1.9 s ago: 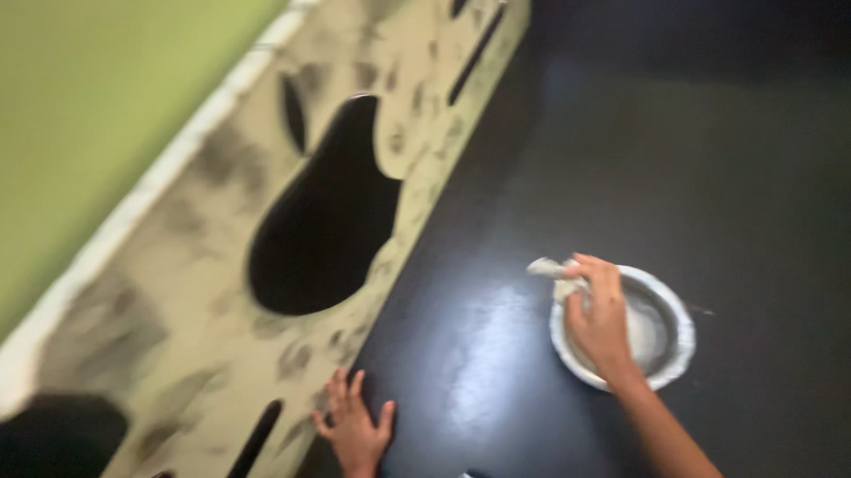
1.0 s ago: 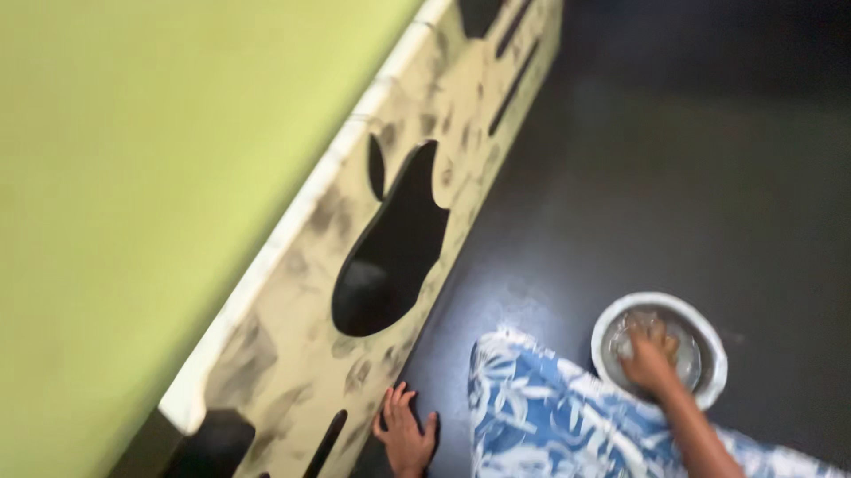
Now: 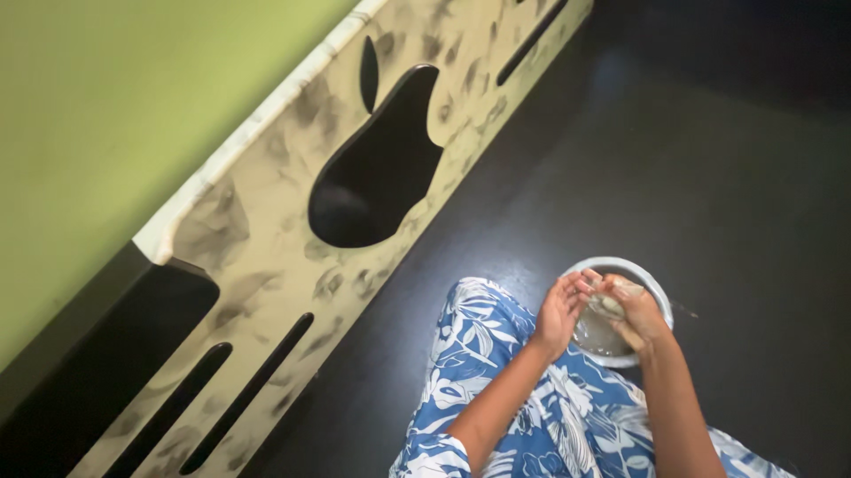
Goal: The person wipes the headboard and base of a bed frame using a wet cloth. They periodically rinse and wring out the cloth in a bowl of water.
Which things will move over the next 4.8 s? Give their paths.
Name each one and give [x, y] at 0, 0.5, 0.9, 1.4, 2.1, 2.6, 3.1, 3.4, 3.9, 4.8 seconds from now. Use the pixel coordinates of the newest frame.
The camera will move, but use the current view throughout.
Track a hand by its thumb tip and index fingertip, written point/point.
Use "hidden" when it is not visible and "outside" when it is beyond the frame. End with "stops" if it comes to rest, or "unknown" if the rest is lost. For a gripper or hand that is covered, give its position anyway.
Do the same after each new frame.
off-white cleaning cloth: [605, 300] [600, 285] [598, 297] [601, 302] [596, 297] [604, 303] [627, 319] [634, 322] [615, 297] [600, 312]
left hand: [559, 281]/[580, 275] [549, 278]/[586, 282] [565, 276]/[600, 288] [570, 283]/[582, 287] [581, 294]/[584, 284] [607, 306]/[597, 295] [607, 308]/[597, 284] [627, 316]/[616, 295] [595, 276]/[602, 290] [591, 287]/[590, 289]
right hand: [608, 282]/[603, 280] [596, 259]/[591, 278] [595, 262]/[591, 279] [590, 310]/[617, 292] [581, 309]/[605, 287] [620, 314]/[607, 289] [625, 325]/[640, 306] [656, 314]/[646, 313] [652, 299]/[628, 298] [630, 297]/[621, 293]

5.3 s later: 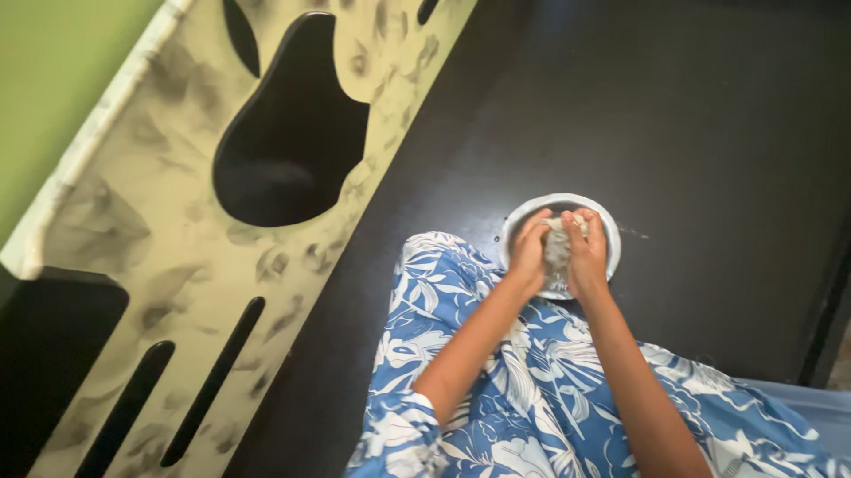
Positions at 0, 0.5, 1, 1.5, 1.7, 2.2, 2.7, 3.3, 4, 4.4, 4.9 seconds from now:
off-white cleaning cloth: [558, 243] [547, 243] [541, 236] [557, 235] [544, 232] [573, 237] [592, 250] [608, 241] [512, 252] [529, 257] [455, 211]
left hand: [549, 225]/[556, 212] [530, 229]/[558, 224] [528, 223]/[547, 221] [539, 221]/[540, 220] [530, 208]/[539, 209] [565, 237]/[566, 199] [539, 229]/[532, 213] [532, 184]/[534, 186] [455, 224]/[527, 204] [511, 225]/[546, 216] [416, 206]/[417, 170]
right hand: [571, 214]/[570, 215] [539, 213]/[540, 221] [547, 216]/[550, 222] [571, 236]/[577, 220] [560, 237]/[573, 214] [610, 227]/[602, 223] [645, 220]/[625, 218] [646, 244]/[637, 229] [484, 314]/[488, 272] [509, 252]/[552, 222] [488, 184]/[454, 171]

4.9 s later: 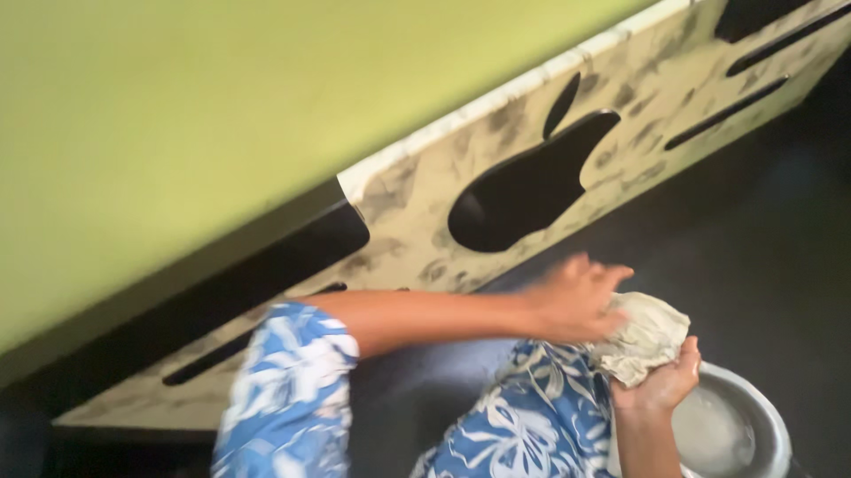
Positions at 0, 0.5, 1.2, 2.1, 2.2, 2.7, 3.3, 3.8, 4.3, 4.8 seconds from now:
off-white cleaning cloth: [638, 335] [557, 137] [516, 178] [503, 190] [521, 173] [498, 214] [551, 136] [603, 91] [610, 81] [615, 158]
left hand: [620, 316]/[634, 285] [494, 164]/[497, 140] [451, 197]/[493, 163] [449, 206]/[492, 170] [457, 199]/[499, 163] [454, 198]/[498, 164] [465, 201]/[494, 164] [465, 204]/[493, 168] [462, 206]/[491, 169] [465, 216]/[492, 163]
right hand: [693, 337]/[659, 301] [567, 128]/[604, 110] [481, 201]/[511, 174] [460, 208]/[497, 188] [489, 190]/[512, 167] [464, 231]/[496, 212] [537, 153]/[564, 122] [576, 113]/[614, 85] [580, 102]/[606, 68] [602, 163]/[626, 161]

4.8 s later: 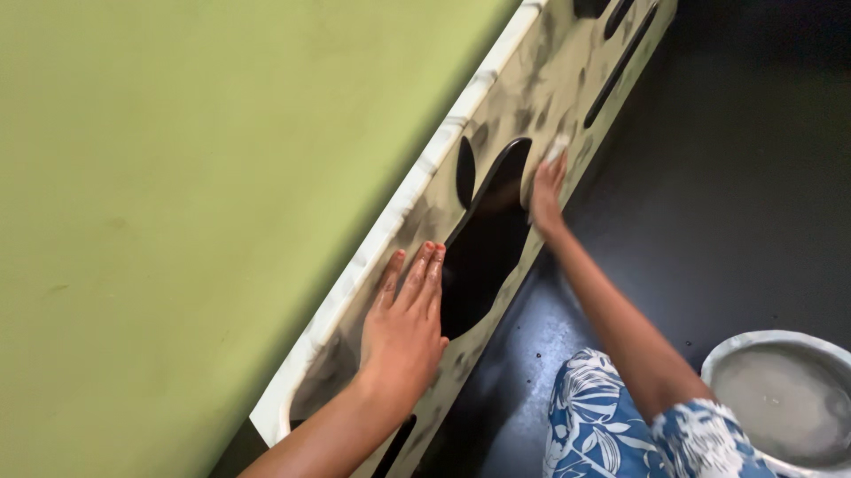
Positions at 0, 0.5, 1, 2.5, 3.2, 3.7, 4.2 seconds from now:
off-white cleaning cloth: [555, 153] [542, 138] [544, 148] [500, 117] [572, 80] [480, 312] [494, 315]
left hand: [441, 338]/[438, 262] [445, 338]/[439, 261] [442, 336]/[437, 260] [448, 344]/[438, 264] [447, 334]/[442, 257] [447, 331]/[448, 243] [439, 325]/[439, 264]
right hand: [546, 165]/[567, 148] [538, 141]/[531, 117] [542, 151]/[537, 130] [472, 151]/[485, 107] [559, 87]/[580, 65] [485, 312]/[471, 312] [531, 293]/[488, 289]

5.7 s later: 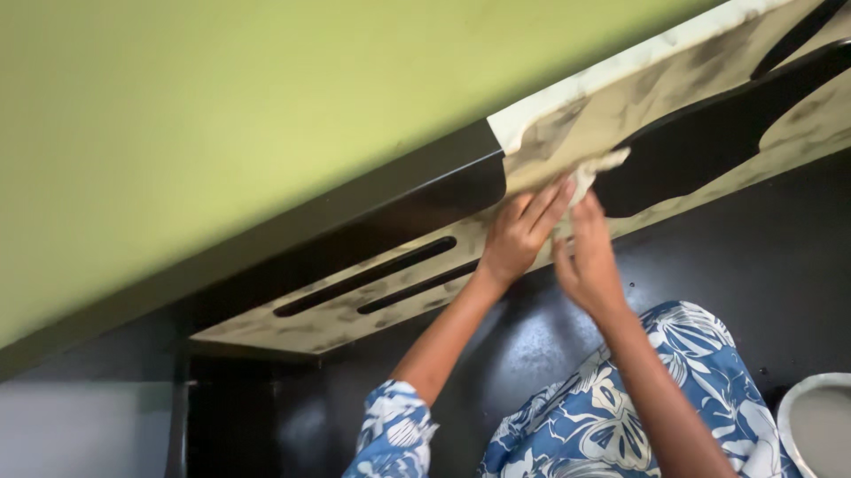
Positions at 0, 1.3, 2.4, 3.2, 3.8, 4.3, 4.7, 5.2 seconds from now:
off-white cleaning cloth: [590, 175] [428, 268] [824, 236] outside [795, 164] outside outside outside
left hand: [544, 217]/[566, 184] [434, 285]/[440, 274] [725, 235]/[740, 237] [742, 248]/[737, 201] [739, 258]/[726, 204] [738, 251]/[731, 201] [733, 249]/[736, 212] outside
right hand: [558, 240]/[576, 195] [437, 302]/[417, 272] [816, 250]/[832, 232] outside [766, 166]/[778, 163] outside outside outside

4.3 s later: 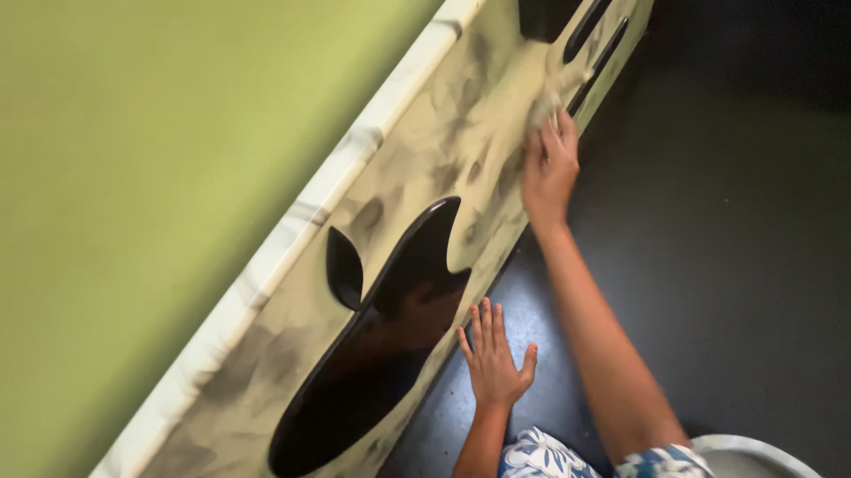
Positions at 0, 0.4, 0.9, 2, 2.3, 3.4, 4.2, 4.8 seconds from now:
off-white cleaning cloth: [552, 109] [561, 264] [567, 195] [613, 19] [571, 112] [677, 477] outside outside
round metal bowl: [745, 463] [745, 463] [745, 463] hidden hidden outside [689, 461] [690, 438]
left hand: [532, 347]/[493, 306] [526, 353]/[502, 320] [556, 222]/[565, 195] [598, 50]/[598, 28] [558, 158]/[554, 131] [631, 464]/[610, 424] [633, 465]/[626, 434] [647, 473]/[627, 429]
right hand: [531, 135]/[531, 121] [565, 278]/[560, 249] [595, 276]/[593, 237] [574, 280]/[584, 240] [578, 319]/[589, 272] outside/[696, 445] outside/[691, 456] outside/[744, 475]

